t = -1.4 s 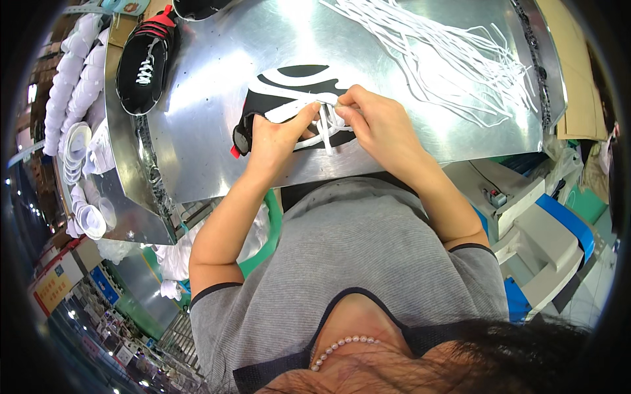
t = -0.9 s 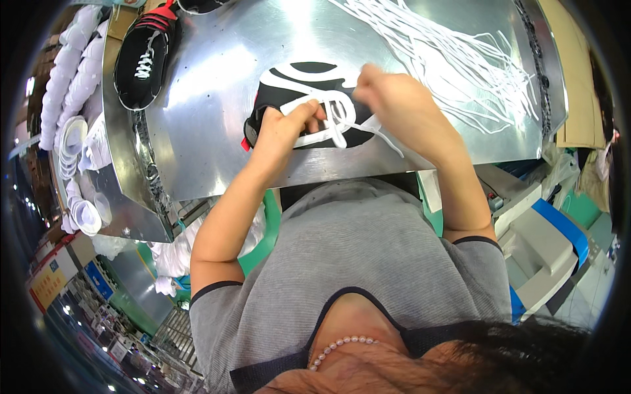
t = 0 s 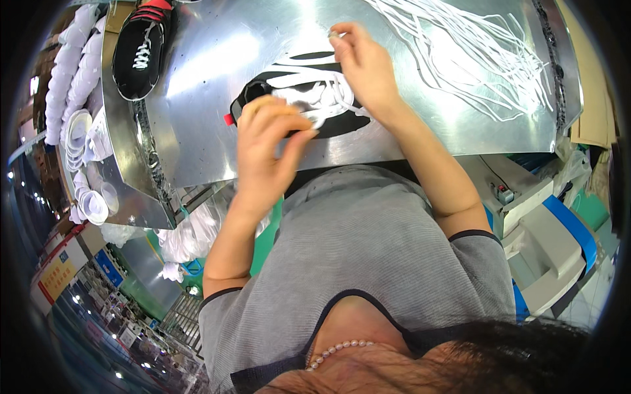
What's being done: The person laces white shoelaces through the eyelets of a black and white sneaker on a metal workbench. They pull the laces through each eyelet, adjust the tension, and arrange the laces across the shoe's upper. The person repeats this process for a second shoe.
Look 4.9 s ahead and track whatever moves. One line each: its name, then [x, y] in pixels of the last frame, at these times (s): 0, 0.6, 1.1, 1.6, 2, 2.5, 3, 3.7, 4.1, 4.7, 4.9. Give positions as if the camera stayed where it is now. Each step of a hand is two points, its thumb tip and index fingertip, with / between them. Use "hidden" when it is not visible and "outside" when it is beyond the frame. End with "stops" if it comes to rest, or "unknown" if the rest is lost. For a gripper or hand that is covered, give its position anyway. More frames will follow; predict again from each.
black and white sneaker: [306, 96] [310, 90] [314, 97] [310, 100] [307, 111] [303, 113] [318, 114] [316, 113] [318, 106] [314, 99] [311, 94]
white shoelace: [325, 96] [326, 91] [331, 101] [326, 123] [330, 113] [319, 118] [332, 128] [337, 126] [338, 110] [331, 98] [331, 98]
small lacing awl: hidden [342, 119] [364, 118] [337, 104] [340, 75] hidden hidden hidden hidden [381, 135] [376, 112]
left hand: [309, 132]/[303, 126] [319, 115]/[305, 106] [322, 121]/[316, 116] [324, 132]/[320, 129] [324, 115]/[285, 78] [317, 110]/[298, 95] [319, 124]/[312, 93] [327, 115]/[310, 95] [318, 110]/[313, 87] [328, 137]/[314, 119] [329, 119]/[321, 102]
right hand: [333, 40]/[338, 34] [346, 124]/[352, 117] [356, 114]/[361, 106] [331, 113]/[325, 104] [322, 89]/[320, 86] [342, 110]/[347, 102] [331, 107]/[340, 101] [348, 112]/[359, 106] [364, 99]/[370, 92] [359, 143]/[374, 125] [368, 120]/[378, 116]

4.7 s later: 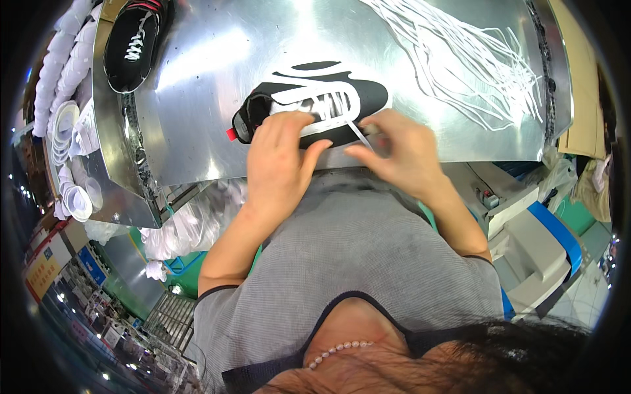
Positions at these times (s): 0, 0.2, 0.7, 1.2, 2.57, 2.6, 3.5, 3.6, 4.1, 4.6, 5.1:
black and white sneaker: [313, 101] [308, 95] [312, 79] [304, 76] [312, 85] [312, 85] [323, 99] [314, 104] [308, 107] [315, 101] [312, 105]
white shoelace: [333, 105] [333, 105] [339, 96] [334, 79] [338, 94] [336, 96] [351, 106] [339, 108] [336, 115] [330, 121] [336, 113]
small lacing awl: [376, 140] [371, 117] [366, 107] [366, 83] [368, 110] [372, 116] [394, 66] [365, 79] [352, 85] stops
left hand: [323, 140]/[310, 121] [324, 122]/[317, 105] [331, 120]/[329, 103] [316, 100]/[314, 83] [326, 114]/[321, 106] [325, 116]/[319, 108] [335, 125]/[325, 88] [322, 99]/[291, 64] [325, 104]/[304, 77] [317, 107]/[313, 80] [321, 106]/[303, 71]
right hand: [353, 146]/[368, 129] [363, 125]/[374, 121] [345, 106]/[347, 114] [343, 86]/[341, 81] [354, 116]/[359, 107] [362, 122]/[365, 110] [369, 74]/[360, 62] [344, 92]/[341, 88] [343, 87]/[345, 78] [329, 101]/[335, 95] [343, 85]/[346, 73]

